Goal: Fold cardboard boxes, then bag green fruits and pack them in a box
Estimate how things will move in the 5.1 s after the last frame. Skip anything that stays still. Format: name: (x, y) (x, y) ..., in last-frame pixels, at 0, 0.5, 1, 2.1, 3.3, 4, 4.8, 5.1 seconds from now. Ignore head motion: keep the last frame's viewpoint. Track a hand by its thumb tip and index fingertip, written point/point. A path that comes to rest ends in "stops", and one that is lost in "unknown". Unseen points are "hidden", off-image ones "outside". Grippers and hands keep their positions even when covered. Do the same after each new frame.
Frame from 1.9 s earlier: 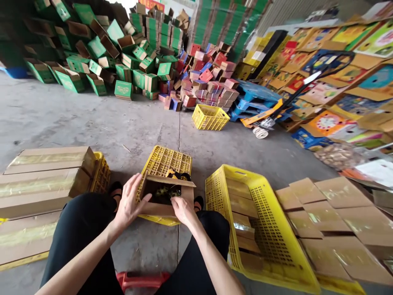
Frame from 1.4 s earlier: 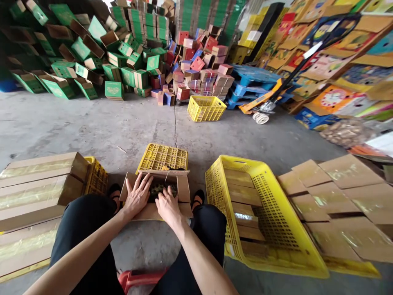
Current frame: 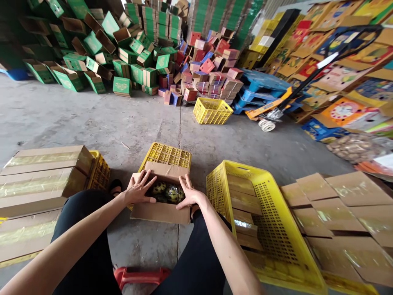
left hand: (155, 199)/(156, 177) (153, 196)/(155, 181) (156, 199)/(163, 193) (154, 179)/(155, 182) (163, 176)/(165, 176) (163, 178)/(162, 177) (162, 177)/(167, 187) (159, 171)/(163, 179)
right hand: (178, 211)/(181, 176) (176, 211)/(181, 176) (183, 184)/(183, 177) (178, 188)/(175, 191) (177, 177)/(174, 177) (178, 180)/(176, 180) (176, 173)/(170, 178) (179, 179)/(175, 180)

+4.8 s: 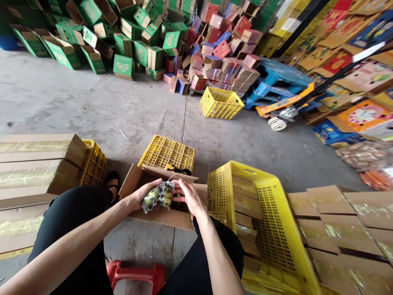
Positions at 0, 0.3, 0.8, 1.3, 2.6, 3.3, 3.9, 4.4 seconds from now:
green fruit in clear plastic bag: (155, 197) (153, 190) (150, 192) (154, 192) (157, 192) (165, 191) (160, 192) (161, 191)
yellow-green spotted fruit in clear plastic bag: (177, 197) (177, 197) (174, 198) (171, 197) (169, 195) (176, 192) (170, 195) (170, 198)
left hand: (162, 179)/(167, 190) (159, 172)/(163, 181) (152, 180)/(156, 178) (161, 198)/(164, 194) (155, 192)/(157, 179) (152, 182)/(153, 176) (154, 195)/(156, 190) (158, 190)/(160, 185)
right hand: (180, 178)/(171, 181) (181, 182)/(176, 182) (179, 190)/(174, 188) (175, 192)/(173, 186) (177, 187)/(174, 184) (176, 190)/(181, 191) (180, 204)/(175, 185) (175, 199)/(168, 188)

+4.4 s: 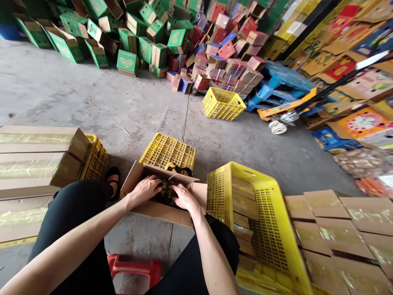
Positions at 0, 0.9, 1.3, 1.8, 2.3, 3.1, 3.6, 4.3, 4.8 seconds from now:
green fruit in clear plastic bag: (162, 188) (172, 190) (172, 184) (164, 185) (162, 180) (166, 184) stops
thin brown twig: (171, 177) (171, 177) (171, 177) (171, 177) (172, 171) (195, 168) (194, 175) (198, 175) hidden
left hand: (159, 187)/(161, 182) (168, 178)/(171, 182) (167, 174)/(171, 180) (159, 175)/(162, 179) (160, 170)/(163, 173) (161, 171)/(165, 175) (162, 173)/(166, 176) stops
right hand: (176, 196)/(169, 185) (183, 186)/(179, 189) (184, 182)/(183, 178) (180, 184)/(180, 174) (180, 178)/(177, 173) (204, 172)/(203, 167) (201, 173)/(206, 166) (194, 173)/(193, 174) (208, 175)/(209, 176)

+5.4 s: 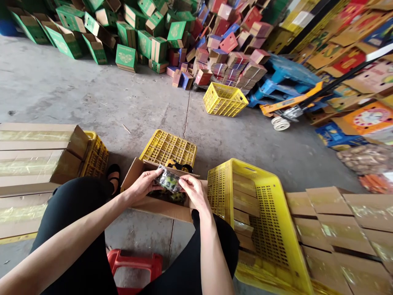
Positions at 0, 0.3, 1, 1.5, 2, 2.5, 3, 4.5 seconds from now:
left hand: (163, 169)/(165, 175) (164, 173)/(167, 176) (165, 179)/(168, 171) (166, 182)/(169, 178) (163, 176)/(164, 180) (163, 173)/(161, 183) (164, 171)/(163, 184) (165, 175)/(168, 179)
right hand: (179, 180)/(178, 182) (180, 179)/(180, 180) (185, 176)/(183, 177) (182, 179)/(180, 176) (183, 178)/(179, 176) (181, 181)/(178, 175) (185, 177)/(184, 173) (180, 182)/(179, 181)

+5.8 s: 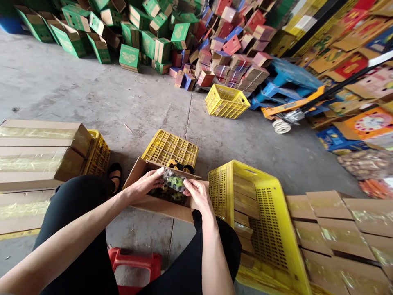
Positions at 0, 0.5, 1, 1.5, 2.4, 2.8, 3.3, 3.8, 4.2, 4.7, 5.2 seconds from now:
left hand: (165, 169)/(171, 172) (170, 179)/(171, 182) (169, 177)/(171, 176) (168, 183)/(170, 172) (168, 177)/(170, 175) (167, 178)/(170, 175) (167, 179)/(169, 174) (167, 179)/(169, 171) (170, 181)/(172, 171) (170, 183)/(172, 172) (169, 178)/(171, 173)
right hand: (184, 180)/(182, 183) (185, 179)/(185, 187) (186, 179)/(185, 181) (182, 185)/(183, 173) (184, 182)/(184, 180) (186, 180)/(184, 177) (188, 179)/(184, 181) (188, 178)/(187, 174) (186, 184)/(187, 173) (187, 183)/(184, 175) (187, 183)/(183, 175)

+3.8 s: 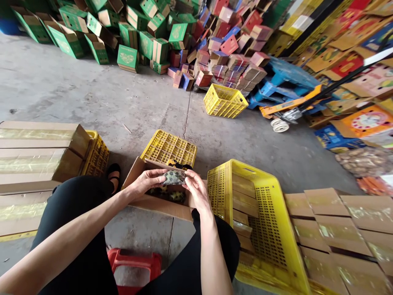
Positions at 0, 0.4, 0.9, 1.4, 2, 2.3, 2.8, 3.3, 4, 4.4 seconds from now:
left hand: (166, 178)/(168, 171) (168, 180)/(170, 170) (168, 182)/(171, 171) (167, 178)/(170, 172) (167, 182)/(168, 181) (167, 180)/(171, 177) (168, 178)/(171, 177) (168, 178)/(170, 180) (169, 179)/(170, 180) (167, 175)/(169, 174)
right hand: (187, 177)/(186, 174) (185, 183)/(186, 172) (186, 182)/(183, 175) (186, 182)/(182, 174) (183, 182)/(181, 182) (181, 183)/(181, 177) (188, 179)/(188, 179) (183, 181)/(183, 176) (181, 184)/(185, 171) (176, 186)/(178, 175)

